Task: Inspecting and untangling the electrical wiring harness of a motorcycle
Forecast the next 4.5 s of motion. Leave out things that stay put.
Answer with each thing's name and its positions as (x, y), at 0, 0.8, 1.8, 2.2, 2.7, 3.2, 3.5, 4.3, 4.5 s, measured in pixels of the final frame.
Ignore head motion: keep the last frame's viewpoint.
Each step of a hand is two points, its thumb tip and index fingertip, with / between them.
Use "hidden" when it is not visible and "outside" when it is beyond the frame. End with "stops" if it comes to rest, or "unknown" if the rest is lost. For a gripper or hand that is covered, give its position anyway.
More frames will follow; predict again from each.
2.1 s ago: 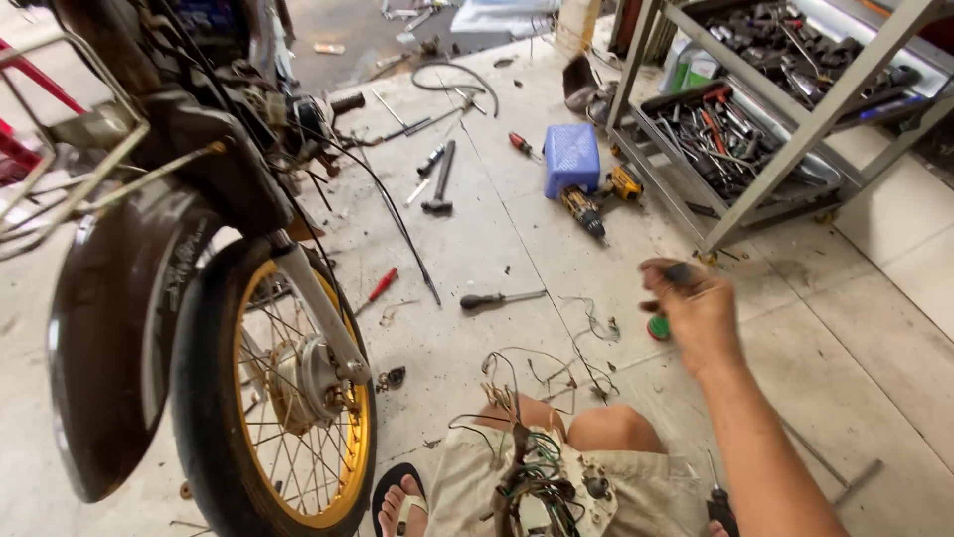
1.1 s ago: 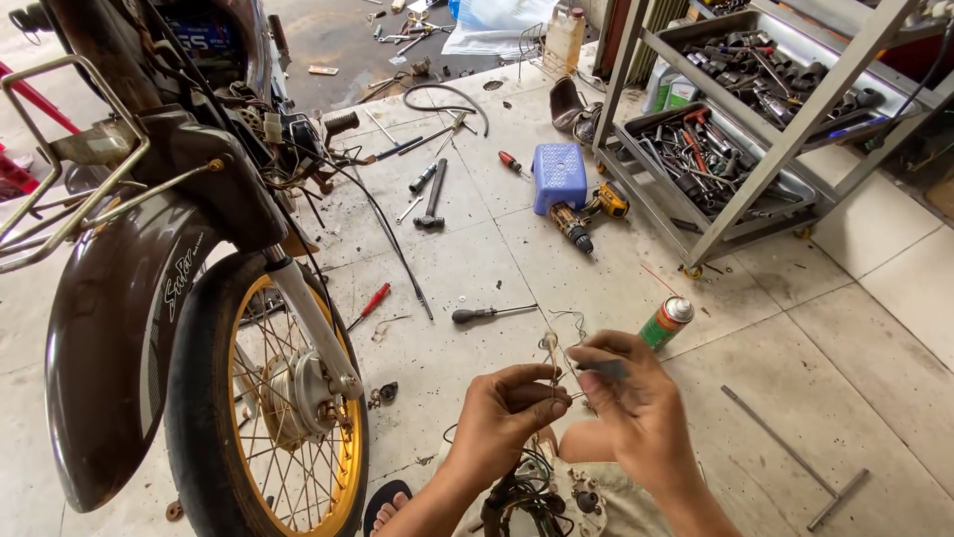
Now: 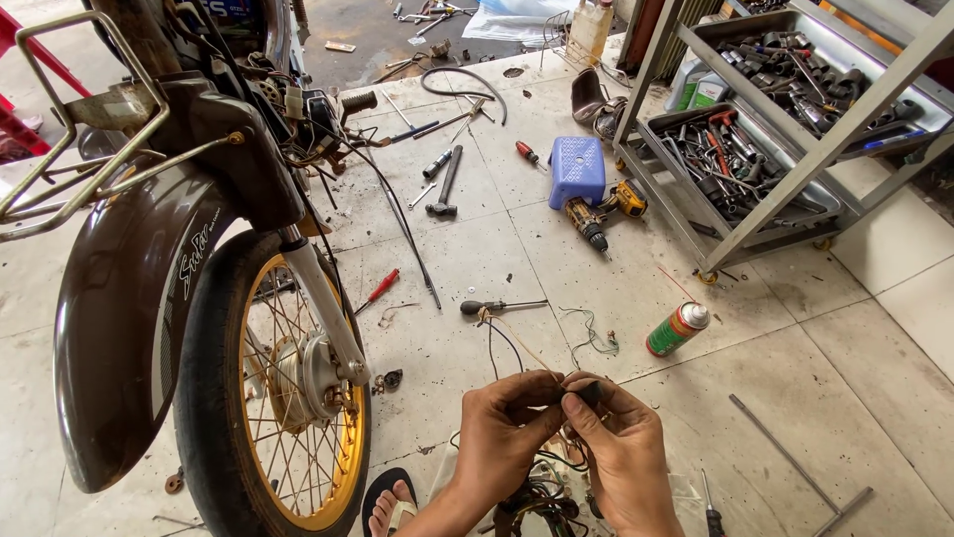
short piece of black electrical tape: (586, 394) (570, 411) (563, 401) (558, 401) (557, 404) (556, 412) (564, 412) stops
left hand: (568, 414)/(568, 389) (571, 428)/(573, 404) (563, 425)/(557, 360) (557, 430)/(554, 377) (551, 413)/(551, 373) (555, 420)/(565, 417) (561, 411)/(565, 409) (579, 442)/(587, 389) (574, 431)/(577, 366)
right hand: (568, 408)/(570, 396) (571, 410)/(563, 397) (571, 414)/(569, 383) (570, 414)/(571, 402) (577, 405)/(574, 394) (566, 406)/(567, 400) (572, 405)/(559, 381) (566, 408)/(576, 358) (583, 412)/(580, 368)

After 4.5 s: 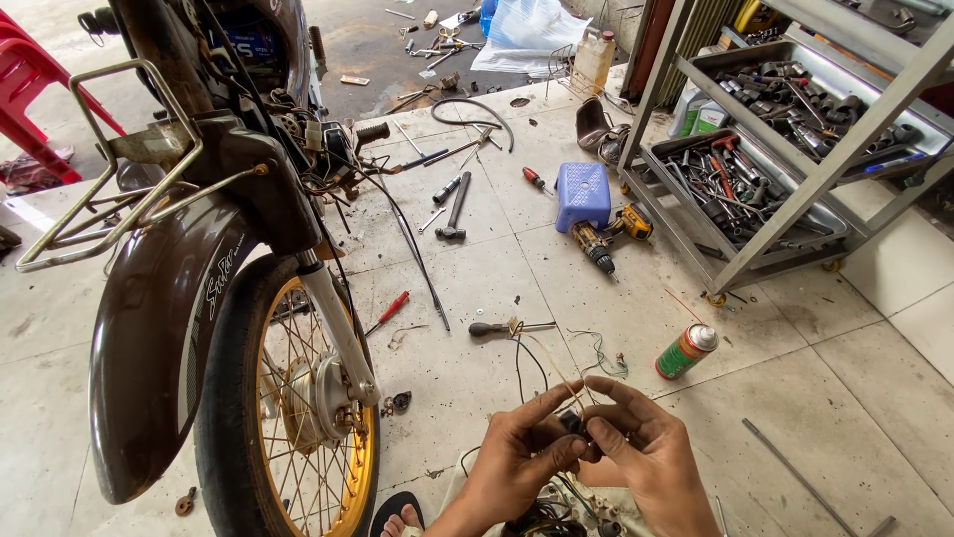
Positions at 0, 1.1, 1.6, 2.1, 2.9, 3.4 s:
short piece of black electrical tape: (572, 424) (581, 437) (570, 414) (570, 430) (569, 458) hidden
left hand: (580, 448)/(583, 384) (577, 436)/(581, 445) (563, 423)/(566, 391) (575, 453)/(581, 388) (566, 444)/(575, 458) (577, 448)/(579, 444)
right hand: (590, 430)/(586, 386) (577, 413)/(573, 355) (575, 442)/(577, 428) (582, 435)/(574, 444) (574, 426)/(569, 445) (574, 420)/(564, 425)

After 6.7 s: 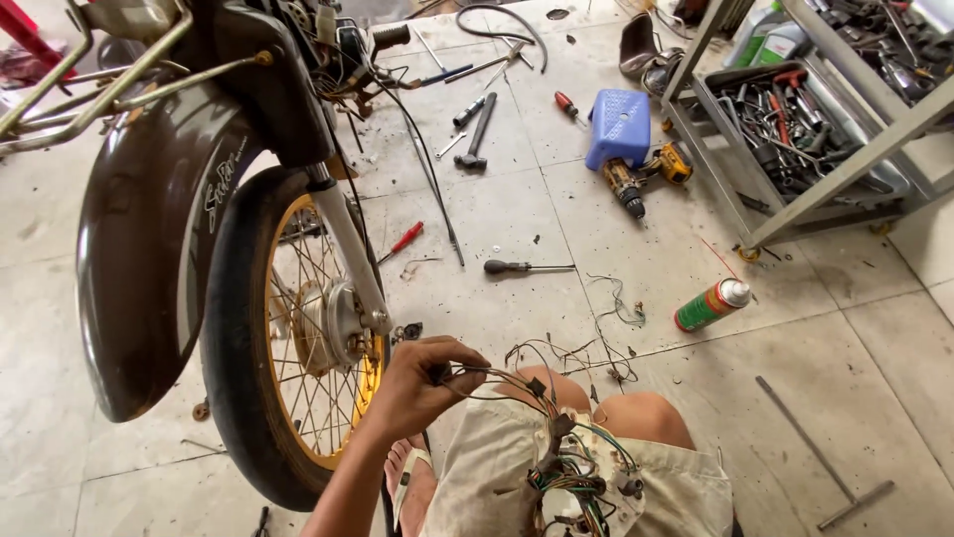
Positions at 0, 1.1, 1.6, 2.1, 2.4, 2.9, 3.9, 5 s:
wiring harness with white instrument housing: (569, 477) (544, 481) (558, 482) (556, 482) (554, 484) (556, 483) (576, 471) (560, 471)
left hand: (484, 382)/(486, 373) (511, 426)/(517, 415) (507, 416)/(510, 402) (504, 421)/(504, 414) (508, 433)/(506, 431) (514, 454)/(505, 453) (471, 382)/(483, 361) (474, 390)/(470, 350)

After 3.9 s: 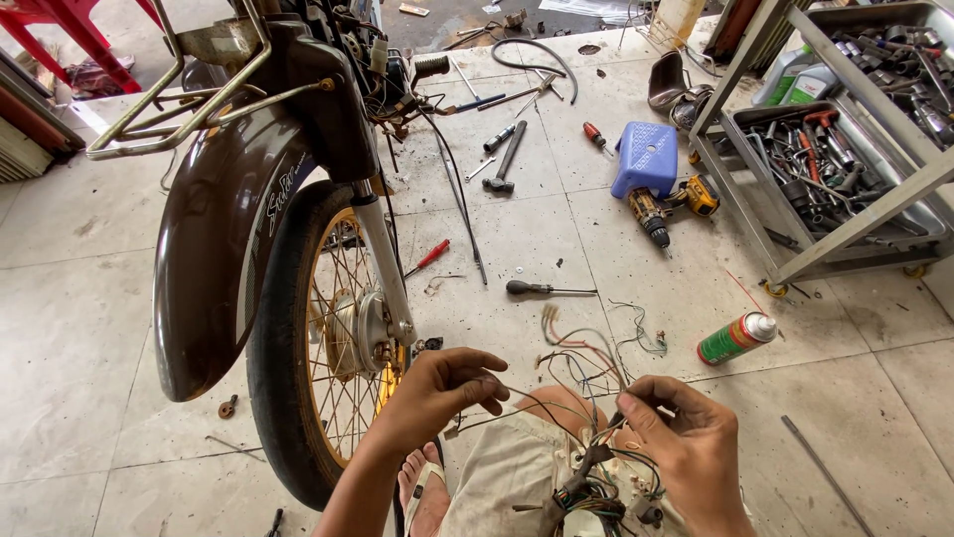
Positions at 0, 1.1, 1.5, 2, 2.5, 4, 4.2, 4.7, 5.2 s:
wiring harness with white instrument housing: (593, 486) (578, 486) (569, 496) (576, 486) (570, 494) (573, 490) (573, 496) stops
long strip of worn dark tape: hidden (538, 512) (542, 524) (541, 504) hidden (536, 523) (524, 517) outside outside
left hand: (496, 391)/(507, 372) (496, 400)/(495, 361) (541, 514)/(558, 497) (523, 480)/(529, 472) outside/(549, 531) (465, 487)/(501, 465) (520, 492)/(537, 464) (548, 507)/(544, 498) (533, 516)/(544, 489)
right hand: (624, 410)/(625, 399) (589, 517)/(598, 464) (595, 518)/(569, 473) (596, 505)/(576, 475) (585, 518)/(550, 483) outside outside outside/(577, 528) (601, 535)/(586, 528)

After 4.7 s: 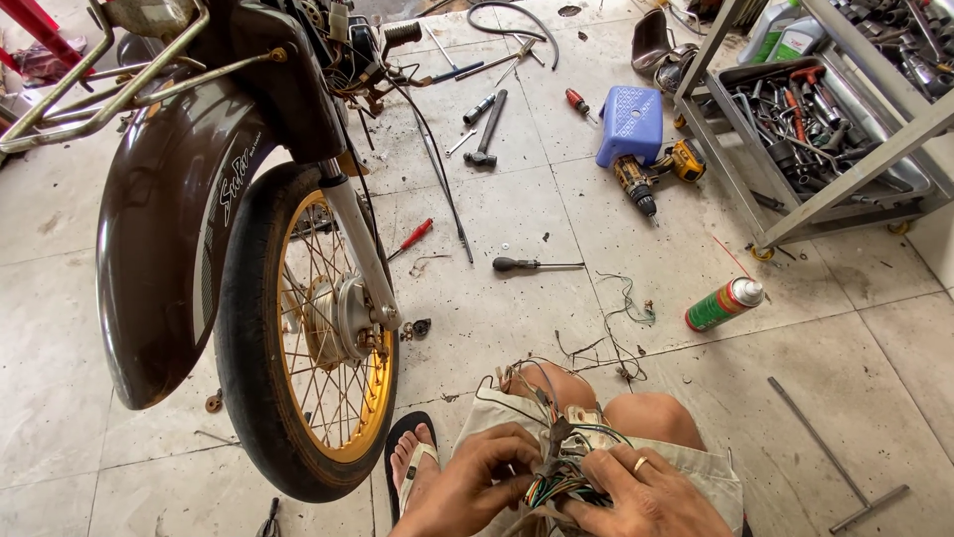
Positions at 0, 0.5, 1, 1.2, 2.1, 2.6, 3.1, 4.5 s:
long strip of worn dark tape: (534, 521) (542, 521) (540, 523) (534, 526) (573, 476) (593, 506) hidden (490, 485)
left hand: (537, 489)/(533, 480) (523, 498)/(533, 471) (531, 479)/(533, 447) (528, 474)/(528, 449) (530, 432)/(539, 385) (550, 474)/(561, 475) (542, 481)/(532, 485) (508, 474)/(492, 470)
right hand: (584, 515)/(568, 507) (591, 513)/(577, 507) (582, 518)/(575, 506) (582, 518)/(572, 503) (589, 480)/(573, 463) (602, 505)/(578, 484) (595, 519)/(570, 486) (563, 520)/(555, 473)

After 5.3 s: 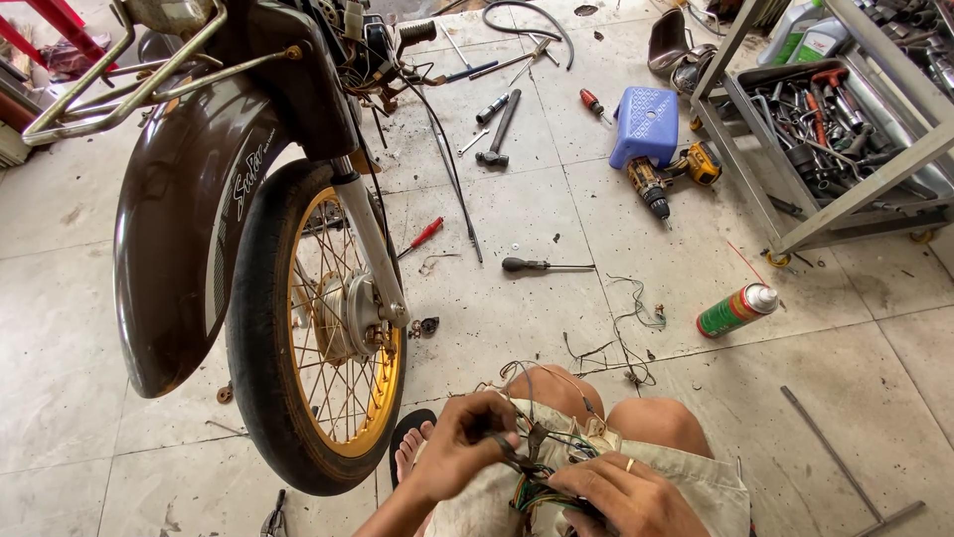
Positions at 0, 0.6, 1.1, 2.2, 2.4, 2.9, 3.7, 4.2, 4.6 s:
wiring harness with white instrument housing: (546, 483) (552, 496) (575, 484) (578, 484) (583, 489) (550, 490) (588, 494) (591, 498) (590, 505)
long strip of worn dark tape: (508, 450) (529, 467) (640, 449) (619, 415) (658, 387) outside (721, 393) stops
left hand: (513, 440)/(508, 433) (523, 485)/(527, 452) (561, 497)/(560, 483) (550, 499)/(544, 489) (554, 503)/(544, 498) (491, 500)/(500, 487) (556, 449)/(565, 442) (545, 472)/(554, 457) (546, 517)/(557, 479)
right hand: (566, 520)/(558, 488) (552, 488)/(551, 466) (650, 474)/(626, 505) (702, 406)/(725, 427) (752, 407)/(770, 422) outside (678, 524)/(669, 504) outside outside

